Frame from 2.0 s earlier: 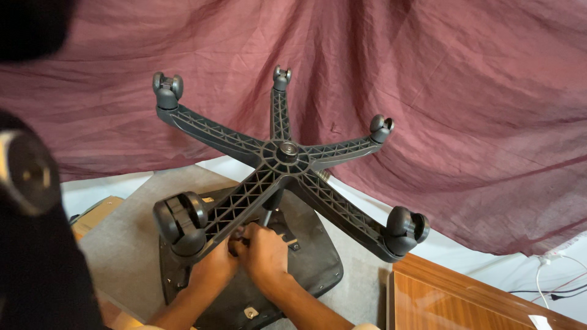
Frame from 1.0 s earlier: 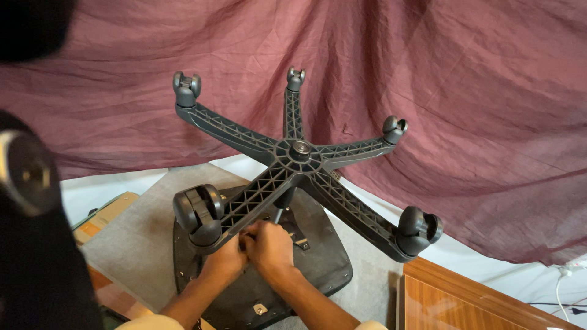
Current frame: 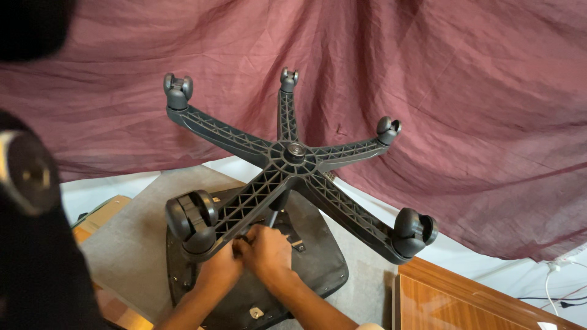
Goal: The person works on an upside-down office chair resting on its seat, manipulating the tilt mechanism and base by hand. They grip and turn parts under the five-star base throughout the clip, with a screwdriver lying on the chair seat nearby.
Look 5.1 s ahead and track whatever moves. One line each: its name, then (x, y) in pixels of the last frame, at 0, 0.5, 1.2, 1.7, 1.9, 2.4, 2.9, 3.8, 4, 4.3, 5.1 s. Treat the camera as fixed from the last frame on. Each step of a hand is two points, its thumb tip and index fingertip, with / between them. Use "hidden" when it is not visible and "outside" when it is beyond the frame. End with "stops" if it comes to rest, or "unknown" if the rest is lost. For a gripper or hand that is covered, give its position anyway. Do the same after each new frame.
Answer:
left hand: (243, 249)/(241, 241) (238, 244)/(236, 241) (241, 248)/(236, 244) (242, 249)/(236, 248) (235, 248)/(233, 248) (243, 245)/(236, 253) (247, 248)/(239, 245) (240, 242)/(232, 243) (240, 245)/(234, 248) stops
right hand: (235, 244)/(247, 244) (236, 244)/(239, 236) (232, 242)/(236, 236) (236, 238)/(237, 235) (232, 243)/(237, 239) (236, 241)/(243, 237) (238, 240)/(244, 237) (236, 236)/(243, 236) (234, 239)/(249, 240) (239, 237)/(239, 231) (233, 240)/(248, 239)

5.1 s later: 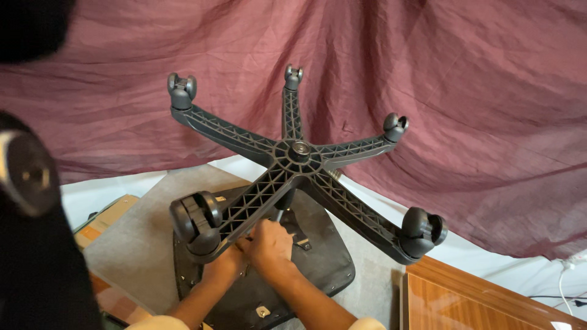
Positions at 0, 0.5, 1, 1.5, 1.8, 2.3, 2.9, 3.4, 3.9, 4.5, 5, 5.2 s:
left hand: (248, 247)/(243, 247) (255, 247)/(246, 249) (246, 248)/(242, 249) (248, 245)/(247, 240) (243, 248)/(246, 232) (245, 251)/(241, 237) (246, 254)/(243, 236) (246, 251)/(247, 227) (250, 240)/(242, 236) (253, 235)/(245, 235) (253, 243)/(243, 242) (257, 242)/(246, 239)

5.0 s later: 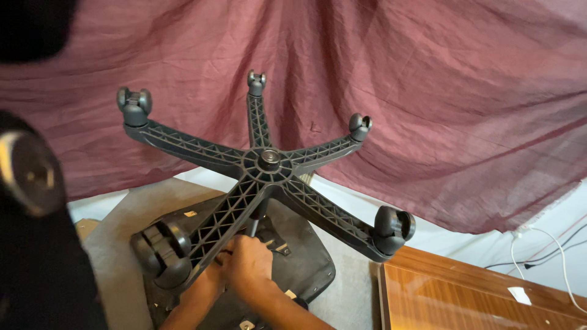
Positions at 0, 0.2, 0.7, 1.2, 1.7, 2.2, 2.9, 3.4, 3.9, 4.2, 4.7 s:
screwdriver with black and green handle: (221, 258) (224, 255) (228, 255) (229, 257) (231, 254) (236, 256) (230, 256) (231, 252) (225, 257) stops
left hand: (233, 259)/(222, 259) (236, 258)/(225, 255) (233, 263)/(221, 274) (231, 266)/(226, 251) (232, 269)/(225, 256) (228, 267)/(229, 246) (237, 267)/(227, 256) (233, 264)/(231, 249) (227, 267)/(222, 261) stops
right hand: (220, 257)/(226, 254) (223, 255)/(228, 247) (228, 258)/(233, 251) (226, 263)/(239, 257) (227, 263)/(243, 265) (235, 258)/(233, 254) (236, 257)/(231, 249) (231, 255)/(231, 243) (221, 264)/(220, 251) (223, 264)/(219, 250) (218, 264)/(220, 252)

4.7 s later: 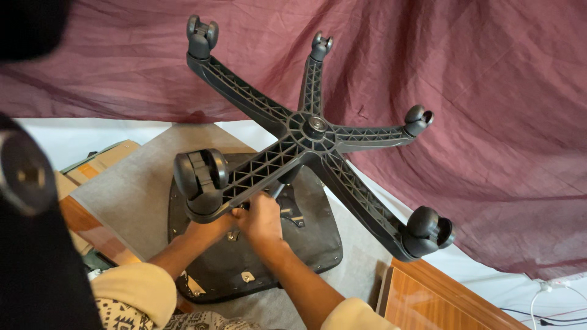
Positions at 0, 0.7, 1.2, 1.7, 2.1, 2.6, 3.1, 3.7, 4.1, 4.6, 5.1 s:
screwdriver with black and green handle: (242, 207) (240, 209) (240, 210) (240, 210) (240, 210) (231, 215) (231, 214) (240, 219) (233, 225) (247, 207) (241, 220)
left hand: (243, 211)/(238, 210) (242, 212)/(237, 213) (248, 218)/(241, 216) (240, 213)/(235, 214) (240, 218)/(236, 222) (242, 219)/(228, 208) (215, 206)/(213, 196) (228, 210)/(223, 216) (225, 215)/(223, 217) (247, 207)/(240, 209) (256, 227)/(241, 214)
right hand: (235, 212)/(240, 202) (234, 210)/(245, 204) (238, 210)/(247, 204) (235, 209)/(249, 201) (234, 212)/(246, 207) (294, 228)/(296, 227) (285, 235)/(282, 231) (310, 216)/(307, 213) (310, 215)/(305, 216) (316, 217)/(313, 221) (321, 198)/(327, 197)

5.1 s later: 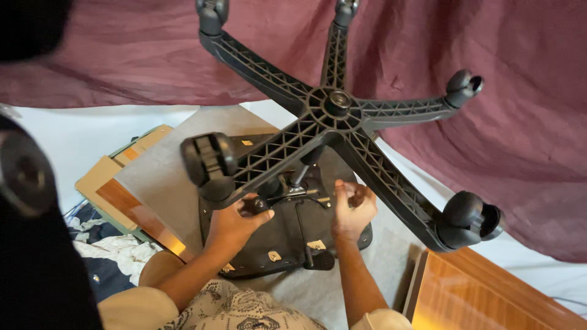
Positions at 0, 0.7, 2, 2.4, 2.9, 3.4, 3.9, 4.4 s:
left hand: (271, 213)/(258, 199) (263, 246)/(252, 220) (275, 229)/(276, 222) (283, 226)/(286, 220) (293, 222)/(294, 217) (295, 222)/(296, 215) (313, 196)/(317, 187) (313, 201)/(316, 193)
right hand: (342, 182)/(349, 181) (357, 171)/(347, 178) (347, 201)/(361, 210) (350, 194)/(363, 212) (351, 190)/(364, 212) (354, 189)/(367, 193) (339, 191)/(354, 197) (344, 177)/(354, 194)

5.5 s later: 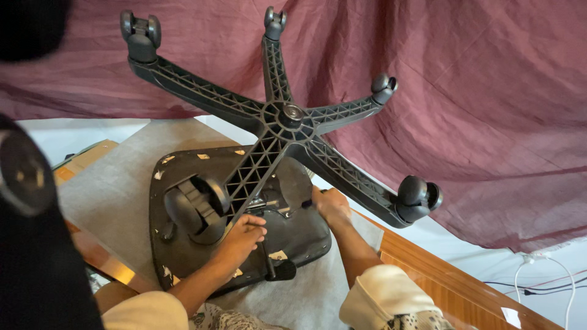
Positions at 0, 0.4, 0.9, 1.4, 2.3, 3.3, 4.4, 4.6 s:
left hand: (262, 230)/(263, 226) (251, 235)/(253, 231) (250, 234)/(252, 228) (246, 237)/(249, 231) (249, 223)/(245, 220) (226, 226)/(222, 221) (215, 247)/(211, 226) (209, 256)/(200, 239)
right hand: (314, 188)/(323, 200) (306, 189)/(311, 199) (302, 191)/(311, 202) (300, 198)/(322, 193) (300, 183)/(313, 186) (309, 198)/(319, 199) (307, 198)/(315, 204) (310, 201)/(316, 207)

